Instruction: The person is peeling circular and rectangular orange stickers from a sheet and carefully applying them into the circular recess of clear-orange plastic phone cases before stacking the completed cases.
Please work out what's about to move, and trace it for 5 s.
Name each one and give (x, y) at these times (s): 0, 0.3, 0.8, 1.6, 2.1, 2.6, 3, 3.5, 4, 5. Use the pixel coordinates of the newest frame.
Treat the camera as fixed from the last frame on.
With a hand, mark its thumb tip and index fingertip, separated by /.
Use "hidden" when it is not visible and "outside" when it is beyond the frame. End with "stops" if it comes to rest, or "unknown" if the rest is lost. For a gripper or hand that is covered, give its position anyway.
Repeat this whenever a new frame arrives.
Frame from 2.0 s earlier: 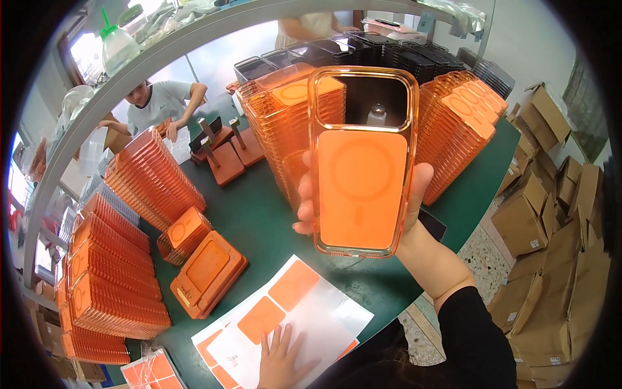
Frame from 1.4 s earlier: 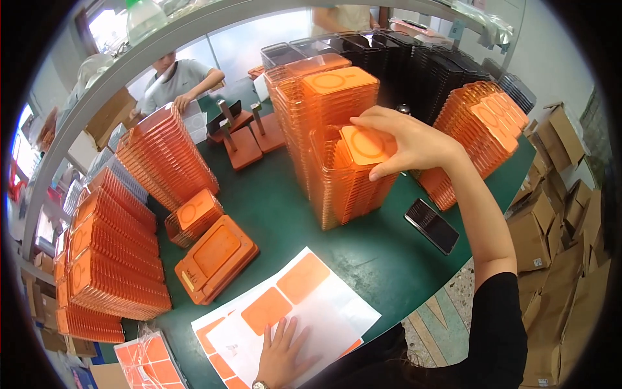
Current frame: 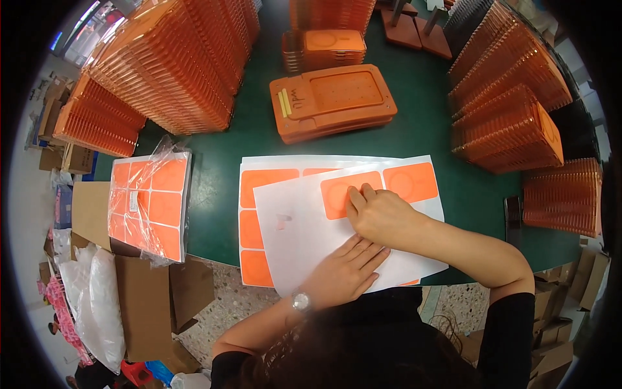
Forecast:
clear orange phone case: (325, 42) (325, 42) (325, 42) (322, 40) (339, 94) (332, 90) (327, 94) (329, 92) (327, 66) (548, 118)
orange rectangular sticker: (350, 194) (350, 193) (347, 91) (340, 102) (340, 102) hidden hidden hidden hidden hidden
left hand: (376, 276)/(386, 249) (376, 276)/(384, 250) (370, 272)/(386, 247) (288, 54)/(285, 53) (302, 122)/(297, 124) (294, 118)/(288, 99) (289, 121)/(257, 91) (302, 127)/(292, 72) (300, 87)/(278, 42) (380, 266)/(390, 236)
right hand: (369, 217)/(365, 204) (362, 220)/(358, 206) (351, 70)/(354, 67) (384, 60)/(388, 57) (381, 73)/(375, 80) (367, 71)/(370, 93) (364, 81)/(371, 87) (341, 118)/(339, 64) (337, 111)/(329, 53) (526, 157)/(546, 122)

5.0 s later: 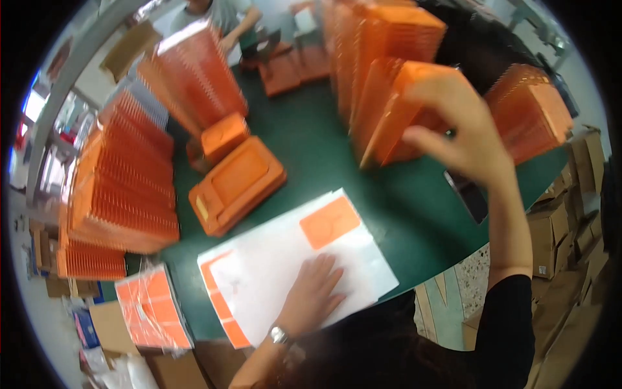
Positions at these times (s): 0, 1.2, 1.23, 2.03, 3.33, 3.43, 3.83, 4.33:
clear orange phone case: (424, 78) (439, 84) stops
clear orange phone case: (218, 135) (218, 135) (218, 135) (218, 135) (218, 135) (218, 135) (222, 137) (235, 179)
orange rectangular sticker: (329, 222) (333, 224) (334, 224) (335, 222) (242, 179) (243, 181) (241, 174) hidden
left hand: (342, 298)/(339, 270) (364, 297)/(361, 271) (364, 297)/(361, 271) (366, 296)/(363, 270) (225, 231)/(223, 216) (196, 198)/(195, 188) (205, 163)/(204, 160) (220, 217)/(215, 212)
right hand: (414, 140)/(413, 89) (350, 245)/(344, 232) (350, 246)/(345, 234) (347, 245)/(341, 233) (223, 168)/(223, 162) (229, 175)/(227, 165) (243, 154)/(249, 142) (268, 145)/(273, 147)

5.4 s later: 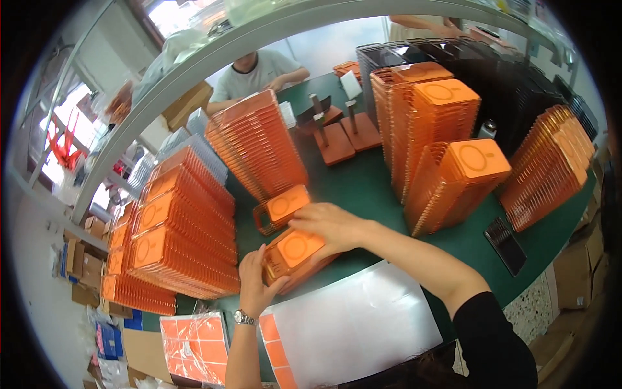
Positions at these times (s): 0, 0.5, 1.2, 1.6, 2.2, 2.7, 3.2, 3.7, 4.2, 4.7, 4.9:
clear orange phone case: (294, 248) (406, 179) (464, 145) (471, 143) (476, 151) stops
orange rectangular sticker: hidden hidden (390, 357) (390, 357) (390, 357) (388, 358) (390, 360) (394, 351) (309, 231) (307, 248) (307, 246)
white sticker backing sheet: (352, 331) (357, 321) (264, 366) outside hidden hidden hidden hidden hidden hidden hidden
sheet of orange stickers: (276, 353) (276, 353) (276, 353) (276, 353) (334, 348) (333, 340) (336, 344) (339, 335) stops
left hand: (288, 280)/(263, 248) (353, 367)/(351, 328) outside outside (329, 361)/(328, 353) (376, 375)/(380, 369) (380, 376)/(385, 371) (378, 375)/(385, 372) (345, 382)/(359, 376) (255, 235)/(253, 226) (268, 230)/(265, 223)
right hand: (315, 260)/(294, 223) (424, 228)/(414, 134) (482, 179)/(461, 127) (485, 173)/(465, 123) (416, 351)/(414, 338) (408, 361)/(406, 351) (390, 374)/(386, 369) (406, 344)/(402, 344) (290, 220)/(293, 212) (287, 244)/(290, 238) (286, 244)/(286, 239)

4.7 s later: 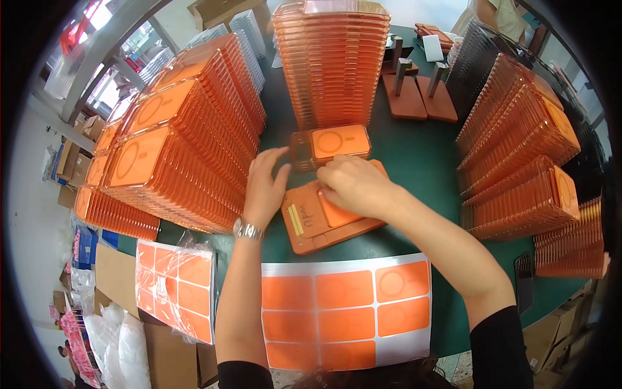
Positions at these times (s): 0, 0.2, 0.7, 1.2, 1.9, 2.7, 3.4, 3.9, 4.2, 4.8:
clear orange phone case: (331, 144) (333, 143) (334, 148) (339, 195) (346, 196) (556, 211) (604, 202) (545, 170) (541, 167) (549, 172)
stack of orange phone cases: (520, 200) (520, 200) (520, 200) (520, 200) (520, 200) (520, 200) (520, 200) (520, 200) (520, 200) (505, 192)
left hand: (285, 167)/(285, 155) (301, 165)/(299, 155) (293, 181)/(291, 179) (305, 230)/(295, 210) (302, 227)/(272, 182) (358, 328)/(359, 289) (359, 328)/(360, 298) unknown
right hand: (326, 191)/(331, 185) (323, 190)/(325, 184) (403, 151)/(398, 143) (373, 163)/(375, 173) (373, 212)/(372, 163) (589, 270)/(523, 153) (590, 281)/(605, 190) (557, 213)/(555, 154) (553, 213)/(547, 150) (565, 205)/(538, 180)

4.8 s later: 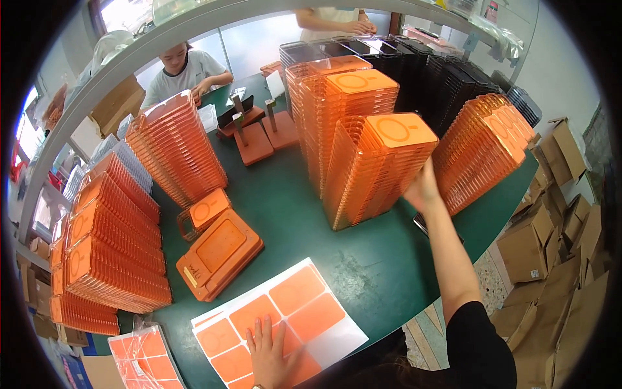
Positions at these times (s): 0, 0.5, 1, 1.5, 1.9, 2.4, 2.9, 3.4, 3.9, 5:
clear orange phone case: (391, 131) (391, 131) (380, 131) (375, 129) (381, 133) stops
left hand: (302, 348)/(281, 324) (294, 301)/(275, 269) (322, 130)/(355, 132) (310, 136)/(337, 135) (343, 361)/(340, 348) (340, 362)/(347, 346) (342, 362)/(348, 349) (342, 364)/(349, 346) (338, 363)/(339, 350) (325, 381)/(326, 374)
right hand: (434, 144)/(398, 143) (442, 136)/(403, 136) (432, 128)/(395, 125) (436, 127)/(404, 119) (342, 318)/(336, 311) (341, 320)/(333, 310) (343, 324)/(333, 313) (337, 329)/(329, 318) (333, 326)/(329, 322) (331, 376)/(311, 368)

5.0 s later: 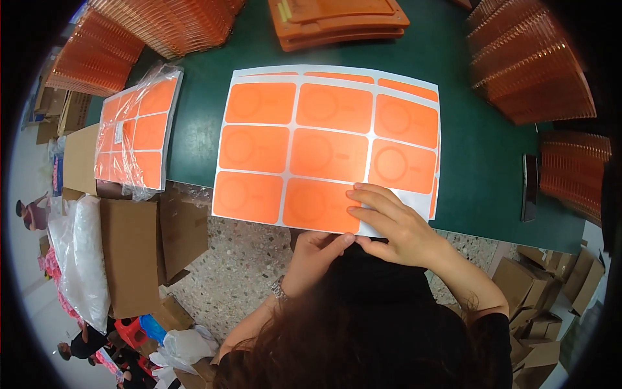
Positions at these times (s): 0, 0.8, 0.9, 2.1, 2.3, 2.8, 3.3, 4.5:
clear orange phone case: outside outside outside outside outside outside outside (338, 7)
orange rectangular sticker: (322, 206) (319, 207) (318, 210) (344, 7) outside (347, 18) (349, 18) hidden
sheet of orange stickers: (328, 156) (326, 158) (324, 161) (345, 165) (350, 153) stops
left hand: (349, 239)/(353, 230) (352, 237)/(351, 227) (351, 236)/(351, 227) (339, 249)/(343, 245) (276, 218)/(293, 212) outside outside (288, 32)/(263, 4)
right hand: (364, 237)/(354, 211) (366, 235)/(358, 222) (366, 236)/(358, 222) outside outside outside outside outside/(387, 14)

